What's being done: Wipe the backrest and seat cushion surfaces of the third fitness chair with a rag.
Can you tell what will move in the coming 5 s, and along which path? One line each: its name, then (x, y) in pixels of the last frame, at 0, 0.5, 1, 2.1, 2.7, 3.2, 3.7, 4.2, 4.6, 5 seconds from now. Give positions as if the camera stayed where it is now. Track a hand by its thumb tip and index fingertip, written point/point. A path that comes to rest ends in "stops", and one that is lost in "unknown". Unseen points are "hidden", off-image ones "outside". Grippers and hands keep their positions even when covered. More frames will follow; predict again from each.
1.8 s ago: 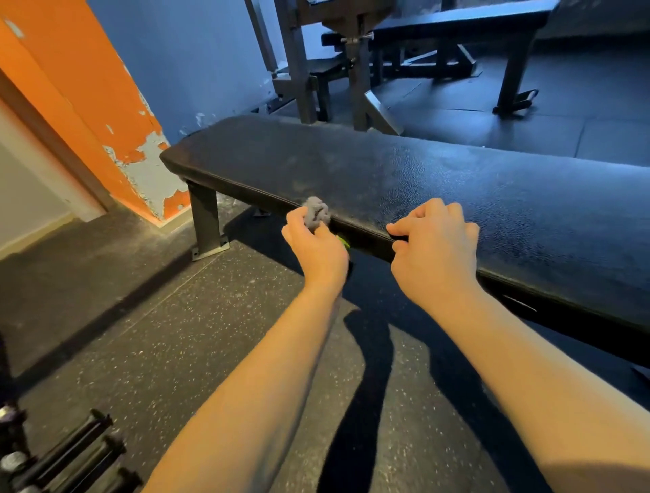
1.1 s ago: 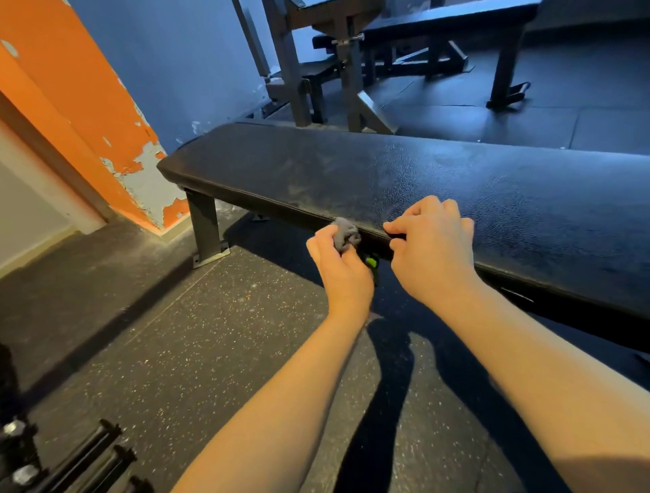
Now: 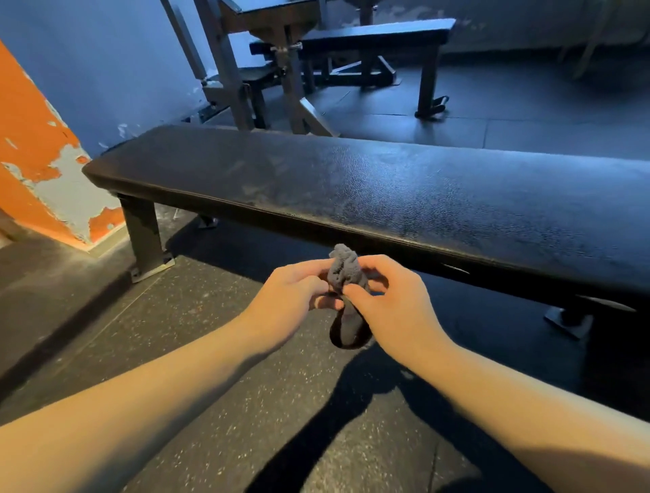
green and grey rag: (347, 288) (393, 238) (373, 246) (349, 247) (337, 251) (427, 275) (462, 287) (448, 281) (448, 281) (488, 294)
left hand: (324, 286)/(361, 271) (313, 240)/(306, 215) (312, 233)/(303, 212) (305, 233)/(301, 212) (305, 234)/(300, 212) (320, 236)/(313, 215) (381, 250)/(370, 227) (383, 249)/(376, 229) (388, 248)/(383, 228) (393, 251)/(388, 231)
right hand: (344, 287)/(346, 262) (383, 225)/(378, 209) (379, 255)/(364, 242) (360, 251)/(340, 235) (343, 234)/(340, 238) (434, 263)/(426, 268) (475, 259)/(477, 276) (458, 256)/(460, 271) (447, 249)/(451, 265) (491, 266)/(483, 277)

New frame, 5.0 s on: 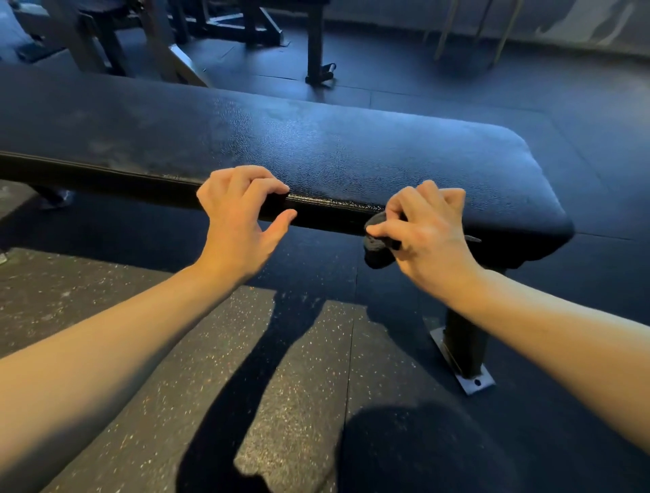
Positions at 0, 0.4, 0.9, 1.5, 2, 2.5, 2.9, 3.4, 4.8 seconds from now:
green and grey rag: (379, 242) (356, 238) (324, 235) (369, 239) (445, 251) (463, 257) (436, 251) (456, 255) (470, 256)
left hand: (290, 210)/(282, 189) (290, 211)/(288, 191) (290, 208)/(292, 190) (334, 203)/(334, 195) (379, 212)/(381, 206) (412, 217)/(409, 210) (418, 214)/(420, 212) (419, 225)/(422, 213) (415, 224)/(419, 213)
right hand: (379, 215)/(374, 227) (359, 206)/(358, 224) (324, 218)/(326, 228) (365, 210)/(368, 225) (470, 233)/(458, 234) (491, 230)/(487, 243) (444, 222)/(448, 239) (472, 231)/(461, 247) (489, 225)/(484, 245)

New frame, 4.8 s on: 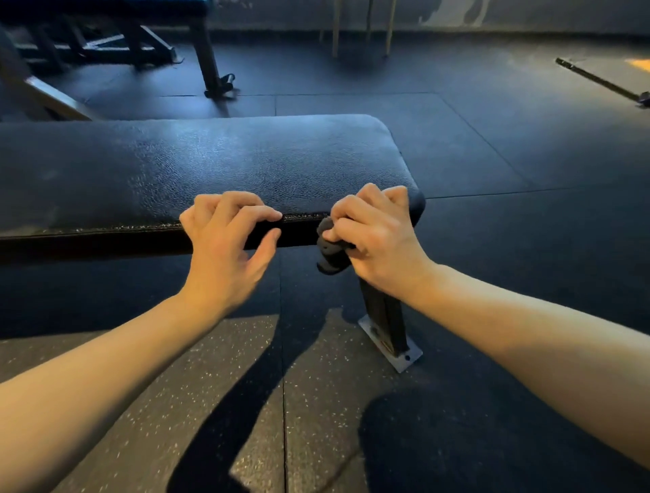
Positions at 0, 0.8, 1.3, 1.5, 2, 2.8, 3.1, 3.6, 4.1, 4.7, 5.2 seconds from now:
green and grey rag: (332, 247) (340, 247) (365, 248) (298, 250) (382, 244) (382, 243) (364, 242) (377, 243) (432, 192) (359, 331) (304, 367)
left hand: (274, 227)/(275, 215) (257, 234)/(273, 218) (256, 234)/(271, 219) (246, 240)/(261, 225) (272, 229)/(273, 218) (300, 222)/(292, 209) (294, 220)/(294, 211) (345, 217)/(337, 204) (370, 217)/(364, 203) (348, 310)/(341, 294) (276, 360)/(288, 344)
right hand: (339, 214)/(343, 234) (344, 212)/(346, 235) (373, 218)/(373, 238) (295, 220)/(303, 239) (397, 216)/(388, 233) (395, 215)/(392, 232) (377, 223)/(369, 233) (395, 215)/(390, 231) (430, 196)/(426, 178) (359, 316)/(367, 311) (312, 333)/(328, 349)

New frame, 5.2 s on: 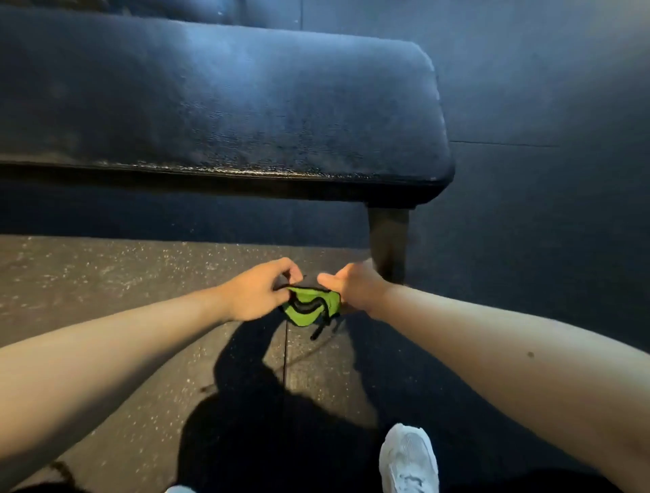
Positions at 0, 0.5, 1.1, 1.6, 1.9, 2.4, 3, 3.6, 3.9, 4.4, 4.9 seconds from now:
green and grey rag: (310, 305) (290, 307) hidden hidden hidden hidden hidden hidden hidden hidden hidden
left hand: (286, 296)/(297, 285) (238, 249)/(229, 259) unknown
right hand: (320, 277)/(332, 293) (353, 330)/(360, 320) unknown

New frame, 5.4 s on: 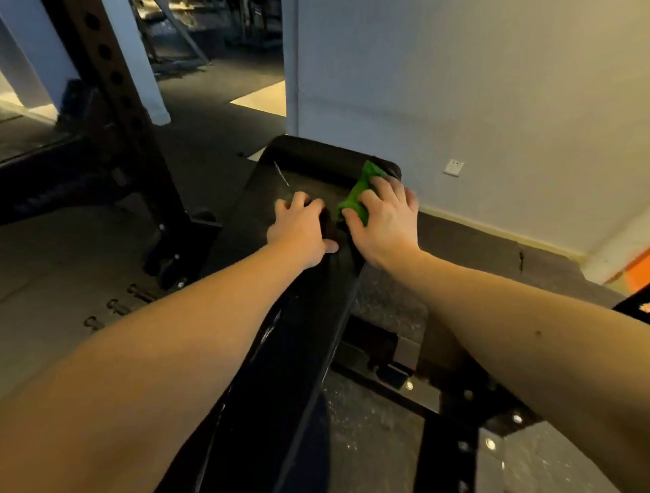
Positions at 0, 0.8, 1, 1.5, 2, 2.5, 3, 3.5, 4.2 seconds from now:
green and grey rag: (364, 193) (346, 220) (346, 219) (339, 205) (339, 179) (324, 160) (302, 158) (283, 169) (264, 150)
left hand: (336, 243)/(321, 204) (312, 248)/(302, 204) (310, 248)/(301, 203) (297, 248)/(300, 203) (291, 248)/(284, 206) (279, 248)/(269, 208) (265, 251)/(260, 210) (266, 253)/(245, 217) (265, 250)/(247, 215)
right hand: (350, 211)/(360, 204) (344, 229)/(337, 199) (348, 230)/(336, 201) (339, 212)/(329, 202) (338, 184)/(334, 175) (325, 163)/(329, 149) (303, 161)/(304, 145) (285, 175)/(274, 155) (270, 151)/(268, 139)

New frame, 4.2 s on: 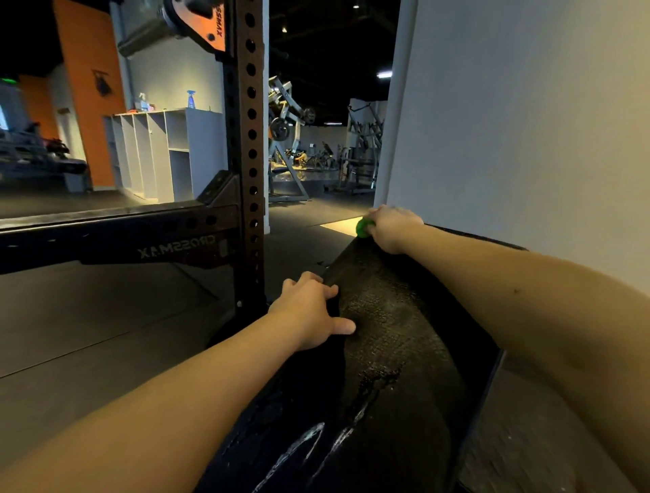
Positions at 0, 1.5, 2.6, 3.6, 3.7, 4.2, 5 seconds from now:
green and grey rag: (366, 227) (418, 266) (457, 335) (446, 345) (432, 376) (436, 359) (458, 365)
left hand: (353, 323)/(338, 283) (395, 327)/(367, 296) (393, 343)/(370, 295) (391, 345)/(368, 299) (390, 345)/(369, 304) (452, 353)/(446, 310) (378, 352)/(374, 333)
right hand: (372, 227)/(371, 218) (426, 272)/(409, 250) (471, 347)/(446, 311) (464, 368)/(445, 353) (447, 403)/(422, 370) (454, 331)/(432, 331) (467, 392)/(457, 332)

